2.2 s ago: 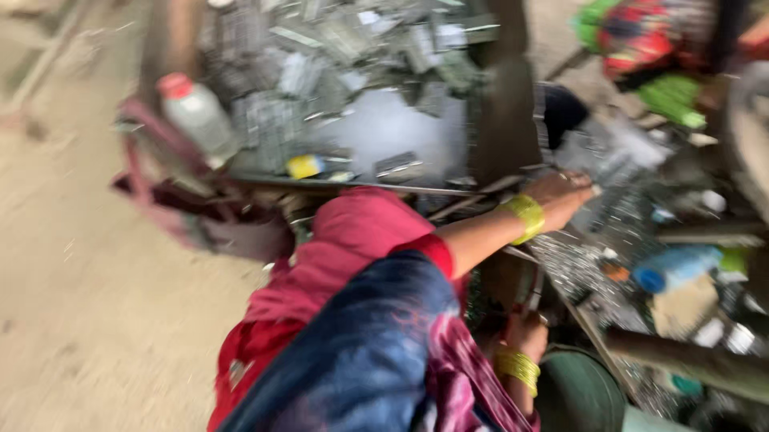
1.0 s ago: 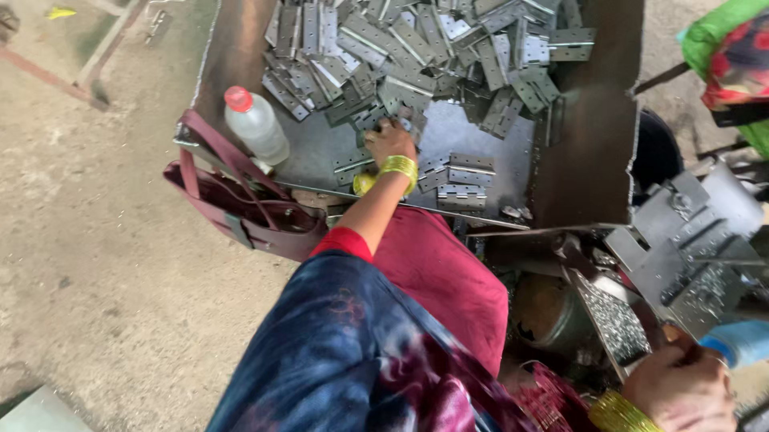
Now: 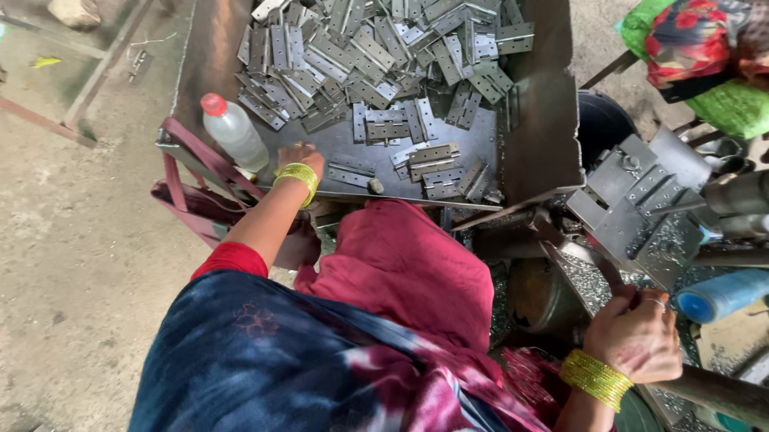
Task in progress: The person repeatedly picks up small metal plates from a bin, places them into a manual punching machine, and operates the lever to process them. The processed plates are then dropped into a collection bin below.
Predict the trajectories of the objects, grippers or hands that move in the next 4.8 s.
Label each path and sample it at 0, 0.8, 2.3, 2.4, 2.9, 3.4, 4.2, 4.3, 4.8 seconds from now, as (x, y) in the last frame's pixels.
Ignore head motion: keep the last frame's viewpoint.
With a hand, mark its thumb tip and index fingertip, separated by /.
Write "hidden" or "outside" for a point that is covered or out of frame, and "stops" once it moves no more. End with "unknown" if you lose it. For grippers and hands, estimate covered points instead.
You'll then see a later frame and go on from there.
bent metal machine lever: (604, 266) (603, 267) (573, 282) (574, 284) (561, 300) (556, 302) (555, 296) (537, 298) (583, 296)
steel hinge plate: hidden hidden (636, 185) (638, 183) (641, 181) (654, 173) (671, 149) hidden hidden
left hand: (313, 170)/(318, 163) (387, 125)/(393, 107) (584, 238)/(573, 238) (590, 232)/(584, 227) (590, 236)/(575, 235) (592, 225)/(585, 220) (617, 203)/(618, 191) (614, 206)/(619, 196) (573, 254)/(583, 239)
right hand: (635, 302)/(637, 307) (632, 310)/(634, 315) (556, 301)/(582, 303) (558, 303)/(584, 304) (540, 315)/(567, 313) (539, 319)/(547, 330) (541, 322)/(552, 333) (525, 323)/(539, 332) (605, 303)/(630, 304)

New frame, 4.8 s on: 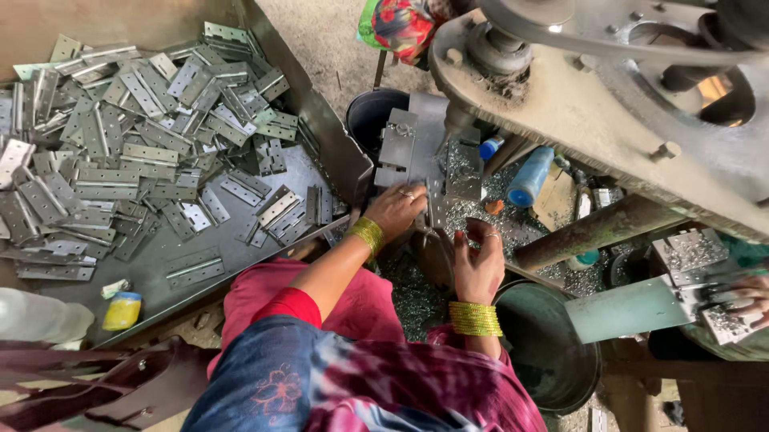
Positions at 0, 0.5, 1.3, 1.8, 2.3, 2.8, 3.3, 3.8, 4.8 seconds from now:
bent metal machine lever: (443, 242) (442, 233) (441, 259) (445, 253) (451, 251) (447, 250) (442, 224) (440, 232) (440, 258)
steel hinge plate: (279, 206) (279, 206) (279, 206) (279, 206) (279, 206) (279, 206) (290, 207) (429, 173) (418, 163)
steel hinge plate: (430, 206) (426, 177) (420, 165) (425, 148) (428, 137) hidden hidden hidden hidden
left hand: (425, 215)/(425, 200) (431, 199)/(420, 187) (429, 183)/(428, 175) (426, 178)/(423, 178) (430, 180)/(429, 168) (394, 198)/(395, 186) (280, 205)/(280, 196) (419, 184)/(424, 163) (425, 190)/(422, 178)
right hand: (459, 237)/(473, 227) (460, 230)/(471, 224) (439, 288)/(455, 287) (443, 283)/(459, 282) (447, 281)/(464, 281) (472, 268)/(476, 268) (472, 230)/(476, 228) (455, 245)/(463, 243) (442, 286)/(453, 281)

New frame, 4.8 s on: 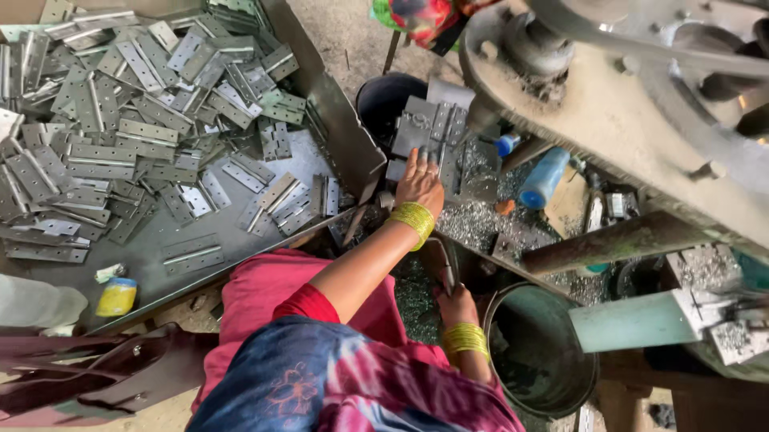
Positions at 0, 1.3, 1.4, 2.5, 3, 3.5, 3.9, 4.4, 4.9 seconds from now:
bent metal machine lever: (443, 254) (449, 253) (456, 243) (452, 235) (454, 255) (455, 251) (453, 250) (443, 259) (448, 254)
steel hinge plate: (429, 156) (435, 132) hidden hidden hidden hidden hidden hidden hidden
steel hinge plate: hidden hidden hidden (439, 168) (437, 164) (441, 148) (439, 135) (435, 134) (430, 128)
left hand: (434, 185)/(431, 172) (433, 163)/(436, 147) (430, 181)/(439, 161) (431, 192)/(429, 191) (434, 191)/(427, 187) (444, 183)/(437, 184) (438, 164)/(435, 160) (431, 177)/(431, 166) (439, 156)/(440, 148)
right hand: (444, 283)/(455, 279) (436, 286)/(454, 287) (462, 261)/(484, 253) (470, 239)/(481, 236) (447, 278)/(462, 281) (449, 279)/(461, 280) (449, 278)/(460, 281) (440, 282)/(452, 285) (440, 285)/(452, 288)

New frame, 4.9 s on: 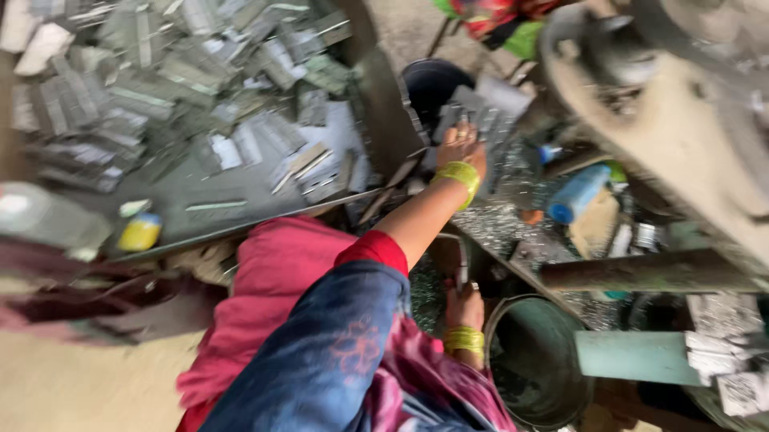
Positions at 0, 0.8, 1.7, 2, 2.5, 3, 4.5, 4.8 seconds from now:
bent metal machine lever: (461, 252) (464, 247) (469, 248) (455, 256) (460, 252) (464, 250) (477, 241) (474, 233)
steel hinge plate: (473, 122) (491, 128) (491, 128) (494, 121) (498, 108) (502, 92) stops
left hand: (475, 153)/(477, 145) (358, 167)/(353, 161) (459, 195)/(455, 195) (466, 180)/(465, 168) (465, 173)/(466, 160) (467, 165)/(472, 153) (466, 179)/(465, 171) (475, 181)/(464, 178)
right hand: (447, 282)/(459, 287) (456, 286)/(466, 295) (462, 269)/(482, 266) (446, 285)/(459, 286) (450, 277)/(462, 282) (455, 277)/(467, 282) (497, 241)/(503, 238) (489, 245)/(502, 238)

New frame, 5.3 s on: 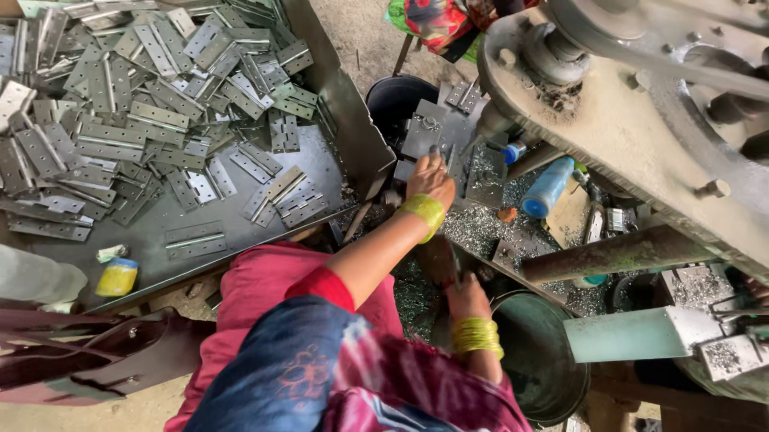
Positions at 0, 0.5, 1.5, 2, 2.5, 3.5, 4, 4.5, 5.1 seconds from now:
bent metal machine lever: (453, 254) (457, 249) (450, 256) (449, 259) (455, 230) (454, 228) (451, 241) (443, 255) (452, 247)
steel hinge plate: (442, 156) (447, 140) (446, 138) (444, 134) (459, 127) stops
steel hinge plate: (285, 184) (285, 184) (285, 184) (285, 184) (289, 183) (451, 176) (445, 177) (439, 159) (442, 141)
left hand: (443, 186)/(437, 186) (448, 169)/(442, 165) (454, 171)/(454, 156) (451, 165)/(447, 147) (309, 185)/(286, 166) (437, 181)/(442, 175) (438, 208)/(433, 205) (444, 183)/(440, 177) (444, 170)/(441, 161)
right hand: (448, 276)/(464, 277) (450, 276)/(464, 277) (450, 281)/(465, 283) (444, 284)/(457, 288) (510, 243)/(515, 239) (461, 251)/(477, 240) (449, 262)/(464, 240) (442, 281)/(455, 279) (447, 279)/(460, 276)

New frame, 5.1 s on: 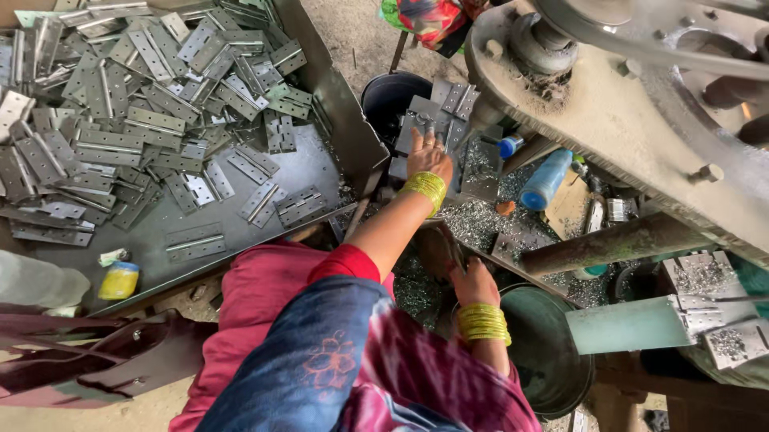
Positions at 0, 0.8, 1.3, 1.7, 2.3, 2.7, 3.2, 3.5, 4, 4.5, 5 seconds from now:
bent metal machine lever: (452, 242) (454, 247) (457, 238) (449, 225) (451, 240) (453, 244) (453, 249) (450, 245) (449, 249) (451, 220) (452, 218)
steel hinge plate: hidden hidden (454, 165) (437, 165) (441, 149) (440, 134) (442, 126) (441, 135) (454, 131) stops
left hand: (441, 165)/(438, 156) (442, 160)/(444, 146) (467, 170)/(462, 168) (434, 187)/(430, 176) (438, 177)/(434, 170) (439, 167)/(438, 160) (443, 162)/(443, 157) (433, 168)/(446, 147) (314, 209)/(302, 191) (313, 214)/(312, 183) (315, 218)/(307, 184)
right hand: (448, 274)/(461, 271) (452, 267)/(470, 265) (468, 238)/(478, 232) (458, 239)/(473, 230) (450, 267)/(463, 270) (450, 271)/(464, 272) (446, 277)/(460, 275) (445, 281)/(457, 286) (444, 281)/(457, 289) (470, 242)/(481, 237) (467, 237)/(483, 233)

